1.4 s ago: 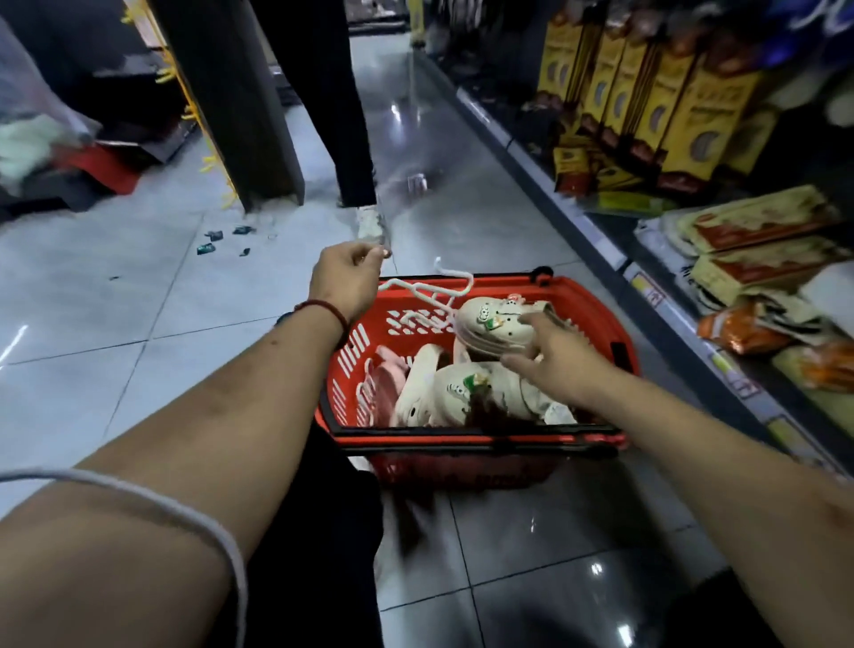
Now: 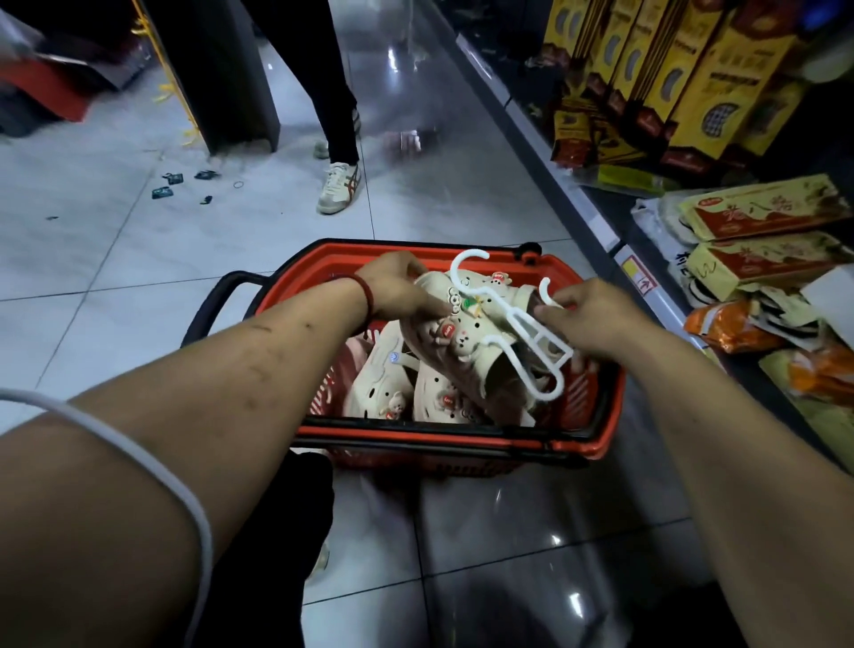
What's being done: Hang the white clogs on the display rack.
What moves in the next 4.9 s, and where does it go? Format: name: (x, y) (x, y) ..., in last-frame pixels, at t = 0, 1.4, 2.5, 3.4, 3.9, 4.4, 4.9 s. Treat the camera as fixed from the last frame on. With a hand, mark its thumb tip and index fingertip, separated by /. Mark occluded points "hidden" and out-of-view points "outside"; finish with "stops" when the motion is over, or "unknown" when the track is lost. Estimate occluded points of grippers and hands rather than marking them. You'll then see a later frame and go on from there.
white plastic shoe hanger: (518, 325) (475, 351) (491, 287) (482, 282) (475, 335) (483, 279) (464, 272)
white clog with charms: (460, 347) (448, 376) (446, 299) (445, 295) (416, 265) (435, 281) (429, 265)
left hand: (455, 311)/(433, 281) (417, 323)/(423, 323) (437, 278)/(436, 232) (455, 355)/(439, 218) (436, 292)/(395, 188) (453, 293)/(407, 196) (451, 283)/(400, 191)
right hand: (535, 307)/(550, 331) (495, 341)/(503, 352) (515, 280)/(517, 305) (507, 274)/(505, 302) (478, 362)/(507, 367) (502, 325)/(517, 304) (484, 296)/(480, 311)

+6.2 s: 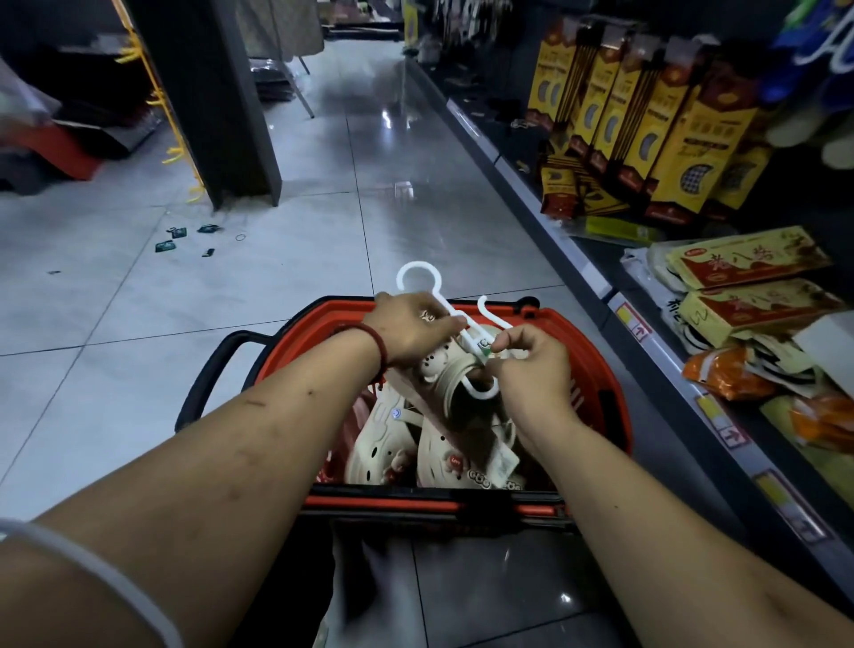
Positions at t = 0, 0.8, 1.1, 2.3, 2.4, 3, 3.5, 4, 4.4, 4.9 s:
white plastic shoe hanger: (460, 325) (449, 299) (445, 313) (498, 354) (478, 335) (445, 315) (521, 315) (615, 352) outside outside
white clog with charms: (451, 381) (436, 358) (437, 377) (450, 399) (440, 386) (400, 364) (461, 379) (531, 408) outside outside
white clog with charms: (529, 407) (529, 407) (525, 393) (530, 312) (527, 311) (490, 342) (572, 378) (694, 398) outside hidden
left hand: (470, 312)/(448, 327) (455, 291)/(438, 316) (449, 298)/(428, 323) (506, 343)/(485, 355) (487, 324)/(461, 335) (452, 299)/(439, 312) (518, 324)/(505, 329) (589, 362)/(584, 349) outside outside
right hand: (496, 374)/(492, 353) (542, 308)/(529, 302) (544, 393)/(551, 361) (560, 317)/(569, 289) (562, 321)/(569, 291) (523, 393)/(519, 354) (517, 340)/(512, 340) (595, 361)/(587, 374) outside outside

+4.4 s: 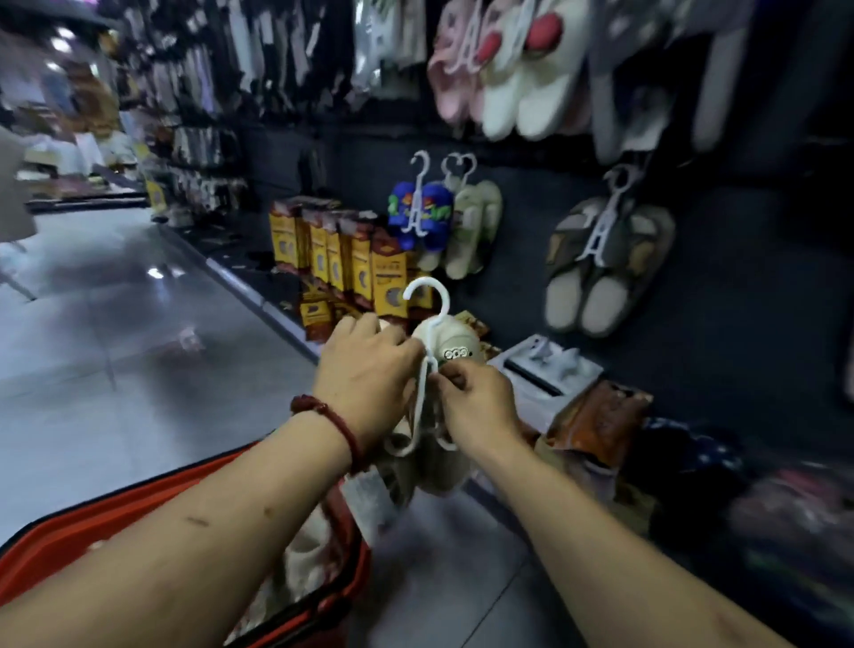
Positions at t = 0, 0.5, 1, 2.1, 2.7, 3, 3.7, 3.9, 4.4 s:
white plastic shoe hanger: (428, 363) (622, 288) (763, 254) (759, 245) (756, 238) (769, 234) hidden hidden hidden
white clog with charms: (394, 421) (561, 313) (695, 276) (704, 269) (710, 242) (721, 251) hidden hidden hidden
white clog with charms: (451, 387) (641, 321) (789, 287) (773, 291) (777, 282) (805, 262) hidden hidden hidden
white clog with charms: outside outside outside outside outside outside outside outside (137, 642)
white clog with charms: (148, 620) (148, 620) (148, 620) (148, 620) (148, 620) (148, 620) (148, 620) (148, 620) (185, 561)
left hand: (421, 371)/(413, 362) (612, 298)/(601, 303) (743, 264)/(748, 267) (743, 249)/(752, 250) (737, 246)/(731, 259) (708, 285)/(707, 267) (362, 411)/(341, 360) (276, 475)/(255, 421) (163, 608)/(162, 556)
right hand: (435, 372)/(433, 393) (617, 311)/(615, 323) (763, 277)/(751, 292) (754, 254)/(750, 276) (747, 249)/(748, 267) (733, 271)/(752, 271) (372, 413)/(383, 366) (291, 481)/(300, 428) (235, 571)/(240, 523)

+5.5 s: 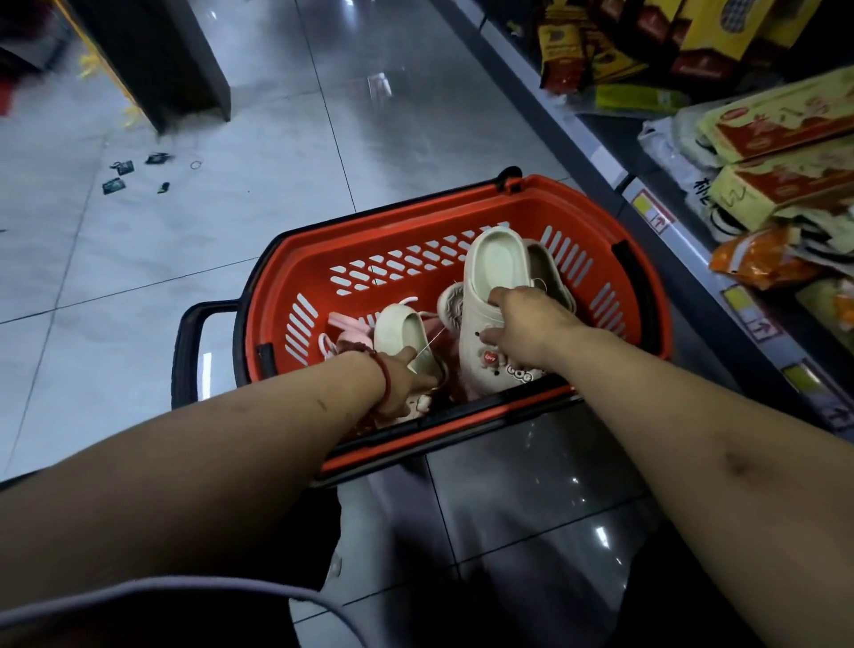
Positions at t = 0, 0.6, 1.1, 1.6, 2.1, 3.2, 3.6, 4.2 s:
white clog with charms: (407, 358) (404, 351) (415, 311) (411, 295) (404, 263) (395, 255) (442, 280) (442, 291)
white clog with charms: (496, 310) (488, 316) (502, 296) (508, 300) (502, 257) (409, 355) (386, 279) (388, 280)
left hand: (400, 406)/(435, 376) (423, 389)/(429, 378) (419, 325)/(450, 298) (436, 272)/(453, 265) (418, 250)/(414, 259) (431, 253)/(419, 236) (367, 291)/(358, 285) (350, 369)/(344, 360)
right hand: (483, 330)/(492, 305) (473, 331)/(485, 311) (484, 311)/(490, 291) (480, 288)/(493, 265) (493, 253)/(505, 220) (419, 291)/(418, 254) (450, 312)/(477, 299) (455, 330)/(473, 315)

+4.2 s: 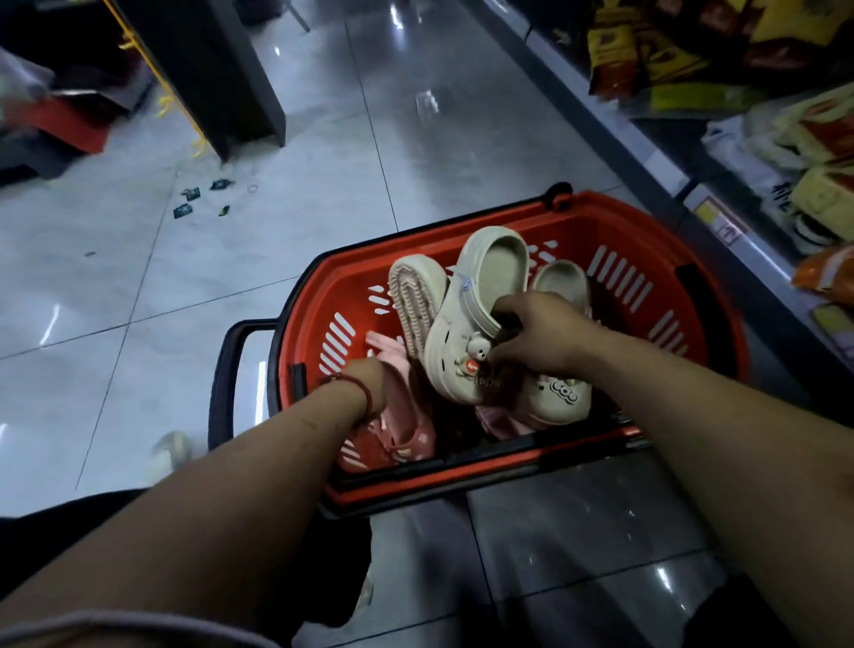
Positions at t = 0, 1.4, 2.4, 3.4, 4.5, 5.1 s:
white clog with charms: (474, 317) (558, 284) (558, 335) (580, 330) (575, 303) (575, 274)
white clog with charms: (418, 305) (466, 334) (493, 327) (494, 308) (469, 338) (487, 290)
white plastic shoe hanger: hidden (378, 217) (479, 231) (608, 208) (549, 193) (626, 216)
left hand: (382, 392)/(377, 382) (361, 269)/(362, 255) (443, 290)/(437, 277) (520, 323)/(533, 285) (511, 274)/(523, 261) (504, 310)/(541, 255)
right hand: (489, 356)/(508, 341) (589, 267)/(574, 279) (537, 288)/(540, 263) (629, 229)/(619, 252) (560, 206)/(581, 226) (625, 242)/(627, 267)

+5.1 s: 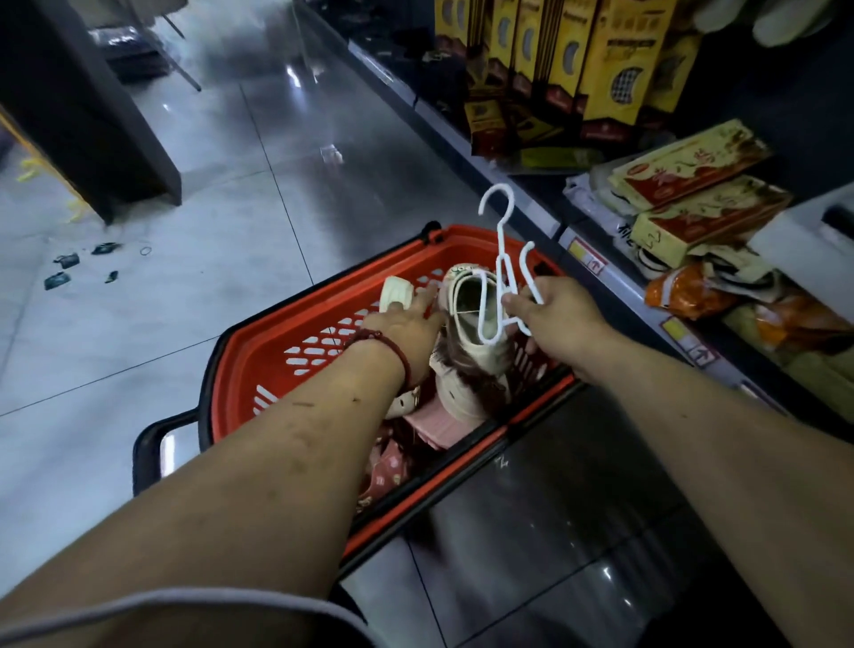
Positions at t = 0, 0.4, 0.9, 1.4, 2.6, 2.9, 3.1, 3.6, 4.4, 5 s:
white clog with charms: (472, 321) (442, 326) (428, 323) (430, 325) (385, 407) (380, 410) (377, 409) (381, 397) (375, 408) (390, 394)
white clog with charms: (400, 341) (383, 378) (361, 424) (326, 418) (283, 283) (315, 284) (339, 271) (327, 263) (310, 302) (319, 360)
white plastic shoe hanger: (503, 271) (465, 278) (427, 306) (429, 311) (363, 267) (381, 275) (419, 232) (398, 218) (350, 236) (303, 270)
right hand: (508, 290)/(512, 311) (472, 302)/(481, 322) (437, 328)/(453, 337) (449, 332)/(460, 341) (380, 318)/(378, 328) (401, 306)/(395, 310) (428, 270)/(421, 274) (411, 265)/(401, 262) (373, 283)/(359, 278) (342, 287)/(336, 302)

